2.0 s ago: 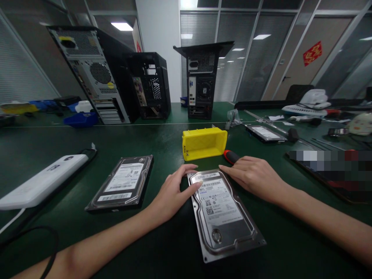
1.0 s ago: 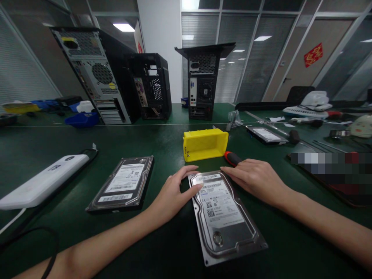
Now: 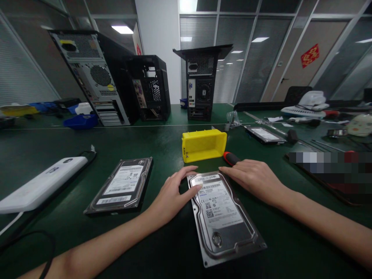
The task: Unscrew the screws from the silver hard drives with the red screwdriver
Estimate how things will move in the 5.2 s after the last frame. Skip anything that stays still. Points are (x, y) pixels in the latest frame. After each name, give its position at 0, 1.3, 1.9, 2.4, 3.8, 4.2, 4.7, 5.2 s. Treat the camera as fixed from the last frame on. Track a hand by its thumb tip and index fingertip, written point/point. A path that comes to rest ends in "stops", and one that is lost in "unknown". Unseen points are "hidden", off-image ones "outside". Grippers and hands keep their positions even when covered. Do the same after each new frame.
silver hard drive: (221, 213) (222, 216) (220, 213) (220, 213) (220, 214) (220, 214) (221, 214) (225, 222)
left hand: (200, 186)/(198, 169) (200, 186)/(199, 171) (200, 186)/(199, 171) (200, 187)/(199, 172) (200, 186)/(199, 171) (200, 186)/(199, 172) (199, 186)/(198, 171) (205, 193)/(203, 174)
right hand: (231, 176)/(221, 170) (231, 176)/(221, 170) (231, 176)/(221, 170) (233, 177)/(221, 170) (234, 176)/(221, 170) (238, 160)/(239, 153) (230, 171)/(225, 171) (235, 172)/(229, 170)

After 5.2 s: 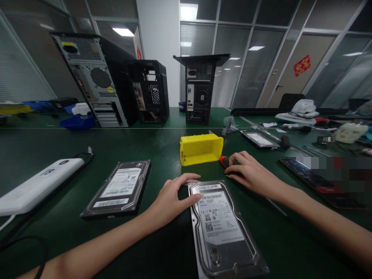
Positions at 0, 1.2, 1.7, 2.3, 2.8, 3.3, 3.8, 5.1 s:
red and black screwdriver: (228, 164) (228, 164) (228, 164) (228, 164) (228, 164) (228, 164) (239, 174) (260, 137)
left hand: (201, 196)/(201, 178) (202, 196)/(200, 181) (204, 196)/(202, 179) (229, 187)/(228, 186) (223, 179)/(229, 178) (224, 181)/(229, 178) (223, 180)/(231, 181) (224, 182)/(231, 185)
right hand: (231, 176)/(226, 174) (230, 183)/(223, 183) (231, 183)/(225, 183) (232, 183)/(224, 183) (232, 182)/(223, 181) (231, 183)/(222, 184) (234, 171)/(236, 162) (250, 145)/(249, 121)

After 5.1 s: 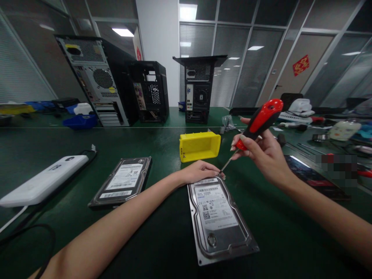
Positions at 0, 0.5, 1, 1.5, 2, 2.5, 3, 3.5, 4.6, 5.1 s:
red and black screwdriver: (251, 132) (249, 131) (243, 131) (241, 131) (242, 131) (237, 132) (228, 130) (231, 129) stops
right hand: (242, 139)/(242, 117) (240, 139)/(239, 118) (231, 140)/(235, 129) (229, 137)/(235, 127) (229, 138)/(236, 129) (226, 129)/(234, 107) (224, 130)/(221, 97) (231, 118)/(226, 114) (228, 119)/(220, 113) (220, 117)/(230, 111)

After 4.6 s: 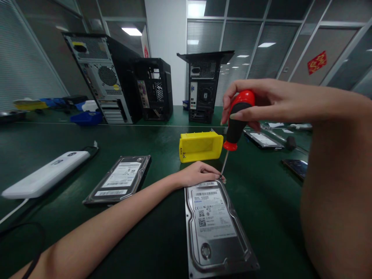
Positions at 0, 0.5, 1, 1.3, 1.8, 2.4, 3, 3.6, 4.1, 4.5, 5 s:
red and black screwdriver: (234, 133) (233, 132) (232, 131) (231, 136) (236, 131) (246, 125) (242, 129) (237, 129) stops
left hand: (220, 178)/(227, 181) (225, 179)/(224, 180) (224, 178)/(223, 178) (229, 180)/(223, 179) (225, 180)/(221, 176) (224, 177)/(221, 173) (226, 181)/(221, 176) (225, 179)/(220, 176) (225, 180)/(220, 178) (224, 180)/(219, 177) (223, 181)/(222, 173)
right hand: (229, 119)/(221, 112) (220, 116)/(233, 110) (224, 120)/(226, 110) (225, 130)/(222, 119) (234, 119)/(232, 113) (246, 109)/(242, 103) (239, 113)/(236, 107) (235, 116)/(233, 108) (233, 116)/(231, 107) (234, 117)/(233, 110) (233, 118)/(233, 110)

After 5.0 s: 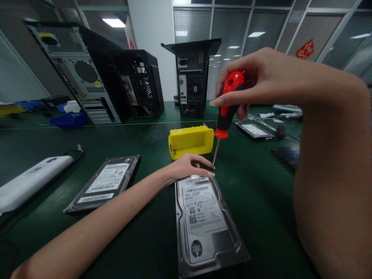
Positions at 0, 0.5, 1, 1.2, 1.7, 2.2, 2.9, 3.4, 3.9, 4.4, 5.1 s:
left hand: (213, 176)/(213, 168) (211, 173)/(212, 176) (211, 172)/(214, 173) (212, 171)/(213, 171) (212, 170)/(214, 165) (215, 173)/(216, 159) (214, 172)/(216, 160) (213, 172)/(216, 159) (214, 171)/(218, 158) (214, 172)/(219, 160) (213, 171)/(218, 165)

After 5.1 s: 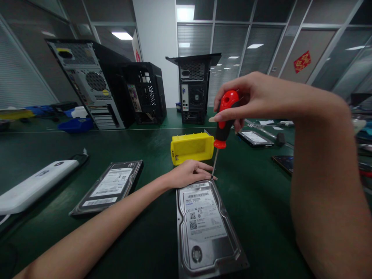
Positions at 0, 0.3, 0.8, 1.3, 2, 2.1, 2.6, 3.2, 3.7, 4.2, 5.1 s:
red and black screwdriver: (222, 133) (221, 134) (221, 133) (218, 133) (217, 133) (217, 133) (214, 137) (228, 130) (268, 114) (254, 120) (226, 131)
left hand: (213, 177)/(218, 171) (212, 177)/(218, 172) (213, 181)/(220, 174) (214, 179)/(219, 177) (217, 177)/(220, 177) (218, 177)/(220, 178) (215, 177)/(220, 176) (215, 183)/(220, 180) (229, 181)/(227, 174) (228, 183)/(231, 184) (210, 179)/(209, 179)
right hand: (216, 122)/(217, 116) (214, 123)/(215, 116) (215, 123)/(216, 117) (213, 124)/(214, 117) (207, 122)/(211, 117) (208, 125)/(208, 117) (208, 130)/(205, 118) (223, 118)/(219, 108) (272, 96)/(265, 90) unknown

